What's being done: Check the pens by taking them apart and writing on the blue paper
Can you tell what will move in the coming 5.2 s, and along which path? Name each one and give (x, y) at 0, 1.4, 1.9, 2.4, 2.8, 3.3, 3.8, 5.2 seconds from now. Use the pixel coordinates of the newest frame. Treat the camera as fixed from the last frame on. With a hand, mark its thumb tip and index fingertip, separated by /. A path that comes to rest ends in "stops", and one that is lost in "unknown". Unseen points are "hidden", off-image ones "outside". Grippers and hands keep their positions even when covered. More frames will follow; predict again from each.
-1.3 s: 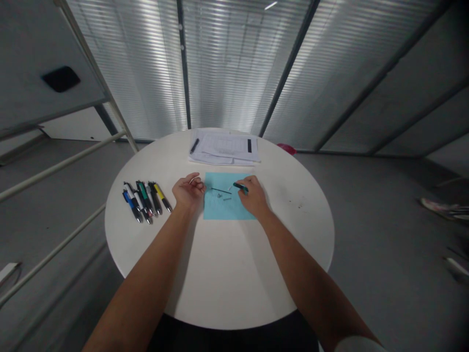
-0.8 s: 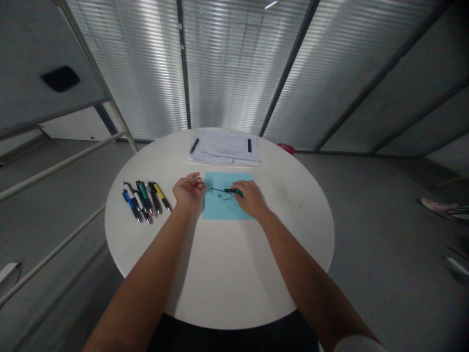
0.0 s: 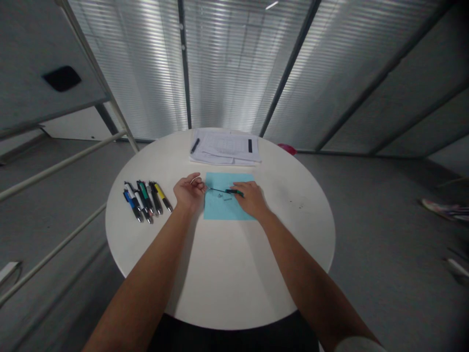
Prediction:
left hand: (191, 179)/(196, 175) (205, 183)/(204, 181) (224, 193)/(224, 185) (223, 192)/(223, 190) (214, 187)/(218, 184) (214, 186)/(218, 184) (222, 191)/(226, 190) (218, 184)/(218, 182)

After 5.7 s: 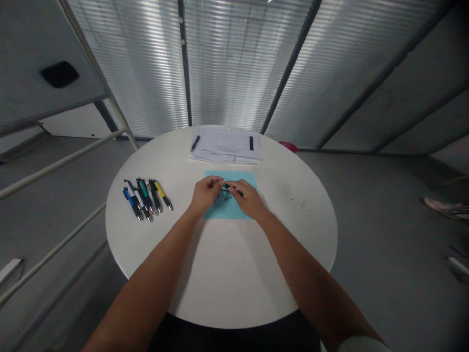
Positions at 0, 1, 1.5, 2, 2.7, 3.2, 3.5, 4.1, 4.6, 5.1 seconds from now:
green pen with black grip: (234, 189) (235, 187) (235, 186) (240, 182) (236, 188) (235, 190) (235, 189) (244, 177) (242, 181) (238, 185)
thin ink refill: (223, 189) (223, 189) (223, 189) (226, 178) (211, 175) (209, 174) (214, 177) hidden hidden hidden
small pen spring: (228, 198) (228, 198) (228, 198) (228, 198) (228, 198) (228, 198) (228, 198) (228, 198) (227, 192) (225, 187)
left hand: (223, 183)/(223, 181) (224, 184)/(224, 182) (217, 184)/(219, 179) (218, 183)/(221, 182) (217, 175)/(221, 181) (215, 173)/(220, 179) (221, 178)/(224, 184) (227, 196)/(227, 192) (225, 190)/(227, 191) (219, 180)/(222, 180)
right hand: (231, 189)/(223, 182) (232, 187)/(227, 183) (232, 193)/(230, 183) (237, 184)/(234, 177) (230, 189)/(224, 183) (231, 190)/(224, 184) (231, 189)/(224, 184) (243, 179)/(239, 176) (239, 181)/(235, 178) (235, 185)/(229, 179)

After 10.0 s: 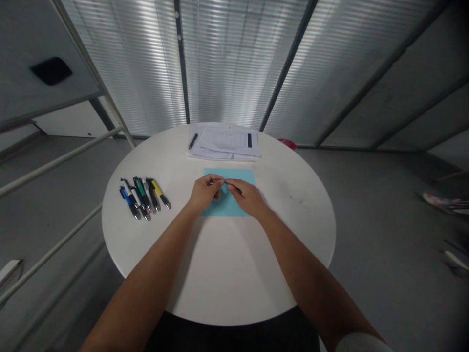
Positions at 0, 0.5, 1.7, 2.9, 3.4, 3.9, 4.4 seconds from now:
left hand: (225, 182)/(223, 181) (226, 183)/(224, 185) (225, 182)/(223, 184) (218, 186)/(217, 185) (222, 189)/(219, 194) (220, 189)/(221, 188) (224, 179)/(223, 179)

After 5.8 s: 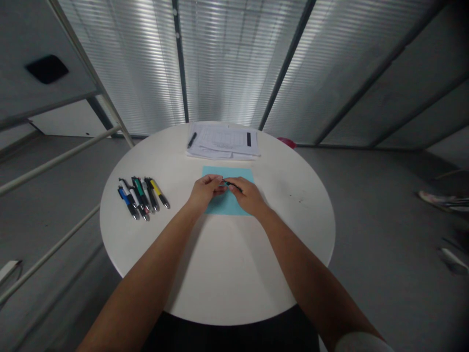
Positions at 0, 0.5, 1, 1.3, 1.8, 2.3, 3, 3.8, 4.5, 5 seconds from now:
right hand: (231, 186)/(222, 181) (230, 187)/(222, 182) (229, 187)/(224, 185) (228, 187)/(223, 184) (228, 187)/(225, 183) (228, 188)/(227, 183) (231, 191)/(231, 180) (228, 188)/(231, 186) (229, 187)/(228, 181) (227, 187)/(229, 182)

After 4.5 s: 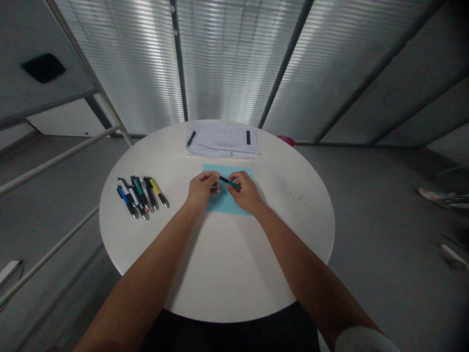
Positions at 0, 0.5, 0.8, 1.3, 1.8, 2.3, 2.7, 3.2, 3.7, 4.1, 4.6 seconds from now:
green pen with black grip: (229, 183) (229, 182) (228, 181) (226, 180) (223, 179) (223, 179) (223, 175) (239, 169) (248, 175) stops
left hand: (221, 174)/(218, 176) (219, 172)/(219, 172) (216, 171)/(216, 172) (213, 170)/(213, 170) (209, 168)/(210, 168) (208, 168)/(208, 167) (208, 168)/(207, 166) (218, 174)/(217, 173) (205, 183)/(211, 175) (206, 186)/(212, 183) (207, 185)/(211, 184)
right hand: (228, 185)/(228, 179) (227, 185)/(228, 180) (228, 185)/(228, 182) (228, 184)/(230, 183) (229, 184)/(227, 187) (229, 184)/(228, 184) (238, 172)/(233, 176) (265, 163)/(242, 166) (273, 162)/(252, 175) (271, 159)/(255, 175) (245, 166)/(238, 174)

